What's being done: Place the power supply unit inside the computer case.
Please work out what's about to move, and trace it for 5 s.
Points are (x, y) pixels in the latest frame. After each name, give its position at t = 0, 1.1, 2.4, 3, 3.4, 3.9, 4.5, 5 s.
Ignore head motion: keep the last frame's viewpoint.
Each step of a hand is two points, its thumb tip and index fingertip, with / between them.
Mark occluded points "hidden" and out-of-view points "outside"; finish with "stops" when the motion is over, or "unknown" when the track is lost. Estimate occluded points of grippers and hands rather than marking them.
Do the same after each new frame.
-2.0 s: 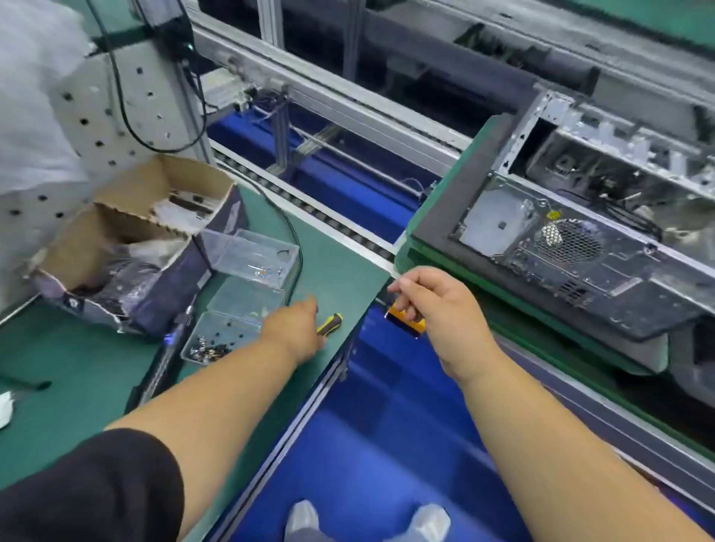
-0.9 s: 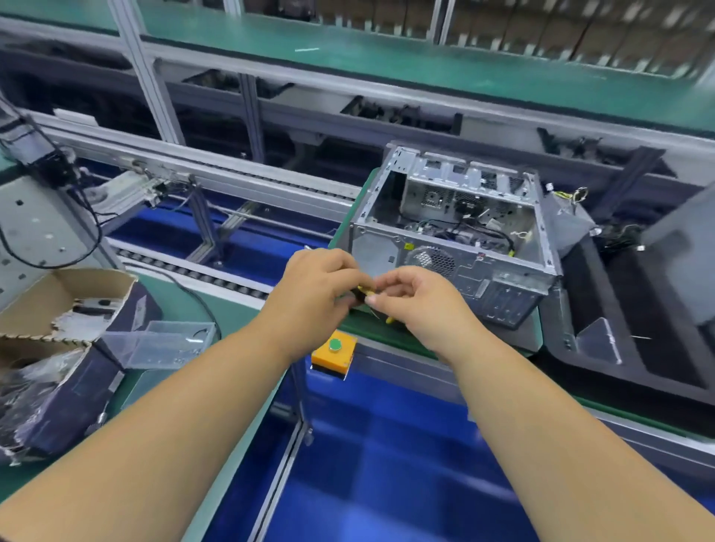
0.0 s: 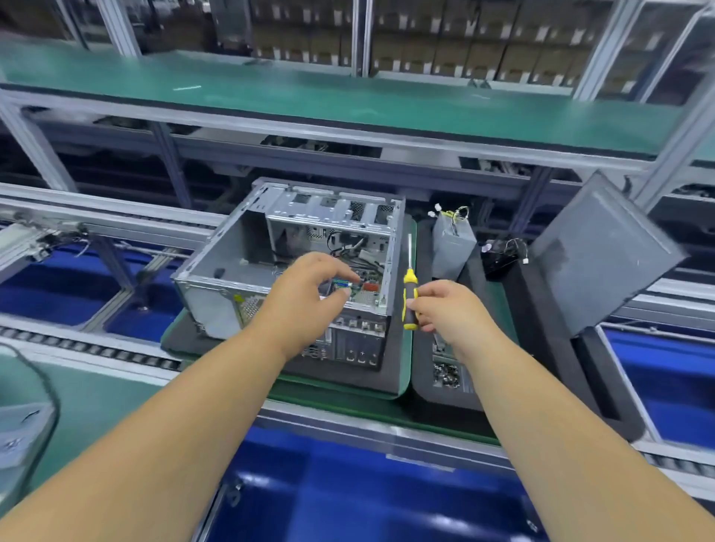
yellow and black screwdriver: (410, 286) (411, 347) (412, 331) stops
grey power supply unit: (452, 246) (452, 246) (452, 246) (448, 246) (449, 245) (463, 216) (448, 144) (373, 157)
left hand: (347, 288)/(361, 281) (367, 256)/(378, 252) (416, 215)/(425, 209) (416, 212)/(411, 199) (414, 210)/(413, 197) (415, 203)/(415, 189) (413, 163)/(401, 174) (353, 149)/(362, 168)
right hand: (408, 302)/(410, 303) (412, 346)/(419, 353) (465, 231)/(467, 230) (435, 226)/(469, 214) (440, 230)/(471, 210) (463, 202)/(491, 184) (467, 135)/(482, 109) (408, 150)/(412, 112)

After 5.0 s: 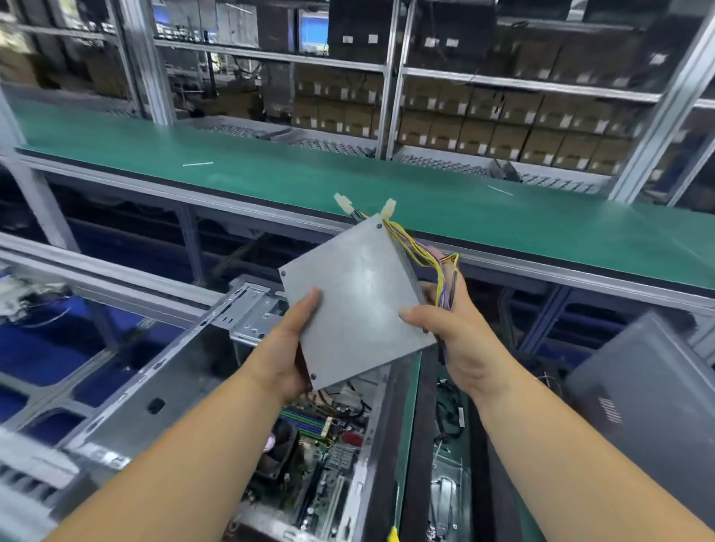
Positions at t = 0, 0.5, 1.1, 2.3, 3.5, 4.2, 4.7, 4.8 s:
grey power supply unit: (357, 302) (301, 333) (258, 324) (221, 356) (196, 372) (198, 408) (183, 415) (184, 415)
left hand: (327, 298)/(346, 306) (269, 331)/(263, 294) (237, 329)/(211, 269) (202, 384)/(197, 305) (92, 387)/(120, 379) (44, 400)/(99, 388) (39, 413)/(83, 398) (40, 416)/(85, 400)
right hand: (400, 317)/(413, 252) (345, 290)/(365, 265) (293, 277)/(332, 300) (228, 387)/(248, 313) (238, 396)/(214, 319) (259, 403)/(187, 358) (226, 414)/(162, 367) (230, 412)/(168, 365)

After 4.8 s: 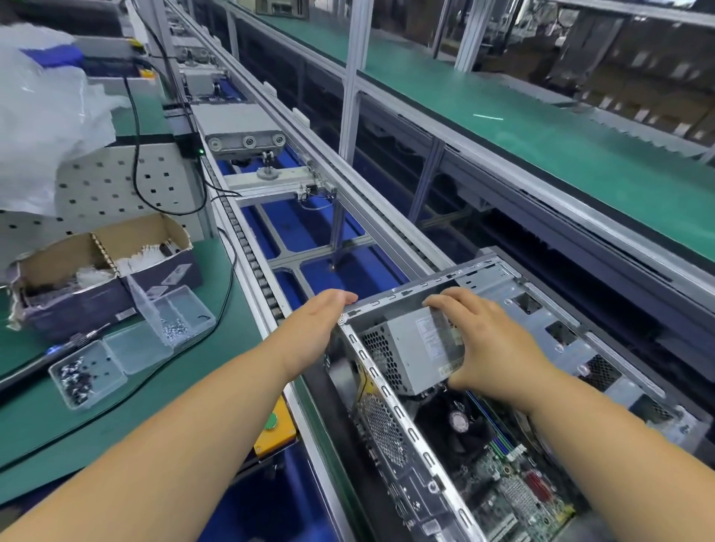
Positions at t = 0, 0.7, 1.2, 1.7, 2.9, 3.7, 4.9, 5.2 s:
grey power supply unit: (410, 350) (397, 342) (397, 333) (406, 333) (414, 329) (410, 328) (391, 333) (392, 333)
left hand: (339, 288)/(361, 293) (344, 292)/(359, 297) (372, 326)/(359, 301) (374, 326)/(363, 307) (353, 376)/(409, 295) (401, 315)/(381, 317) (402, 324)/(389, 307) (406, 329)/(388, 302)
right hand: (453, 378)/(426, 302) (429, 366)/(400, 300) (431, 357)/(423, 298) (471, 339)/(468, 328) (437, 312)/(450, 322) (432, 308)/(451, 321) (414, 319)/(410, 326) (414, 320)/(412, 317)

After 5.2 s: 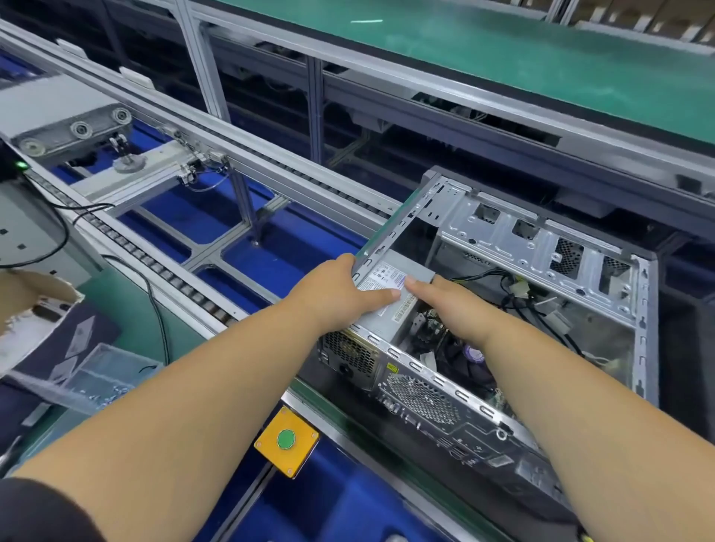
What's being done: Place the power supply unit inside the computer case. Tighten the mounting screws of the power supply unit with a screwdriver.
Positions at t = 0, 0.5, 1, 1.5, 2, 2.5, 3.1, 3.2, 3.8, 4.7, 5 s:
yellow and black screwdriver: hidden hidden (605, 530) (605, 530) (626, 535) outside outside outside outside outside outside
left hand: (401, 291)/(361, 268) (401, 297)/(359, 260) (426, 312)/(430, 268) (526, 427)/(537, 393) (508, 476)/(520, 444) (515, 490)/(528, 458) (481, 458)/(498, 433) (466, 450)/(483, 429) (615, 409)/(644, 399) outside (697, 473)/outside
right hand: (401, 277)/(402, 277) (401, 276)/(420, 269) (543, 302)/(532, 308) (688, 466)/(677, 455) (575, 488)/(607, 513) outside/(710, 488) outside outside outside outside outside

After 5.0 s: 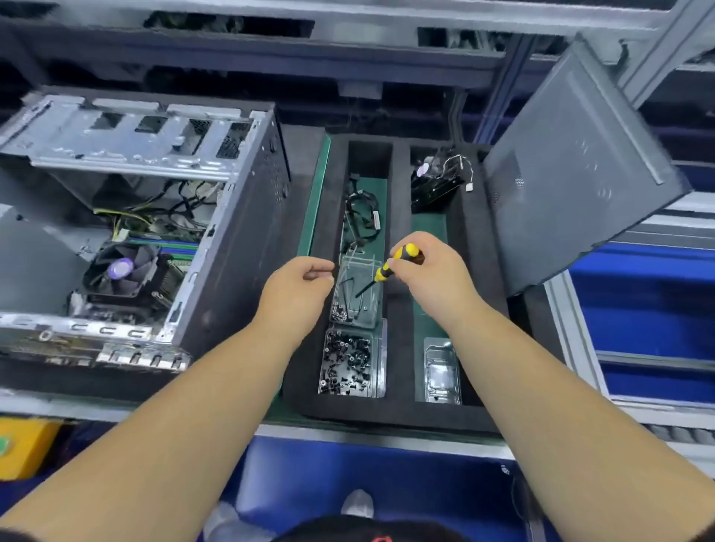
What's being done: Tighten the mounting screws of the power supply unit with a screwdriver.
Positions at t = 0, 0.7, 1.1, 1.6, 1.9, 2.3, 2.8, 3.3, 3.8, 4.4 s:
yellow and black screwdriver: (390, 266) (364, 312) (346, 337) (344, 334) (360, 301) (409, 234) (455, 196) (464, 123) (214, 100) outside
small screw: hidden hidden hidden hidden hidden (358, 282) (369, 243) (341, 191) (193, 175) outside
left hand: (326, 277)/(337, 265) (316, 302)/(333, 291) (315, 301)/(332, 289) (315, 300)/(331, 289) (321, 302)/(337, 295) (345, 281)/(363, 283) (369, 249)/(372, 253) (336, 193)/(340, 190) (204, 175)/(207, 175) outside
right hand: (394, 259)/(393, 257) (361, 307)/(369, 308) (340, 334)/(349, 331) (340, 330)/(347, 328) (359, 290)/(368, 292) (418, 213)/(422, 225) (460, 174)/(462, 189) (484, 93)/(482, 119) (319, 87)/(313, 90) outside

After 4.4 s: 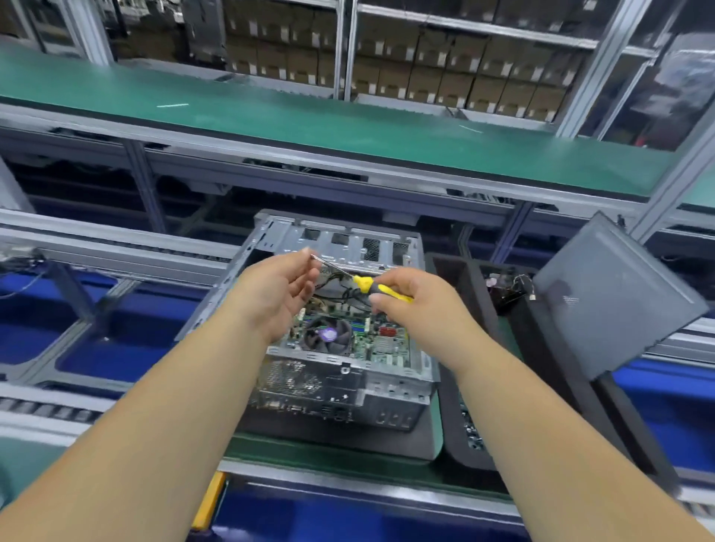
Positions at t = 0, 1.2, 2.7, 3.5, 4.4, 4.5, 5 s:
yellow and black screwdriver: (374, 287) (418, 299) (314, 447) (313, 438) stops
open computer case: (324, 318) (344, 315) (341, 326) stops
small screw: (312, 255) (375, 249) (295, 376) stops
left hand: (307, 252)/(316, 257) (288, 331)/(260, 297) (301, 382)/(302, 325) (302, 375)/(301, 328) (302, 368)/(300, 334) stops
right hand: (370, 294)/(369, 290) (416, 302)/(410, 301) (319, 443)/(305, 453) (316, 429)/(291, 449) (309, 414)/(300, 442) (318, 413)/(293, 446) (312, 416)/(293, 446)

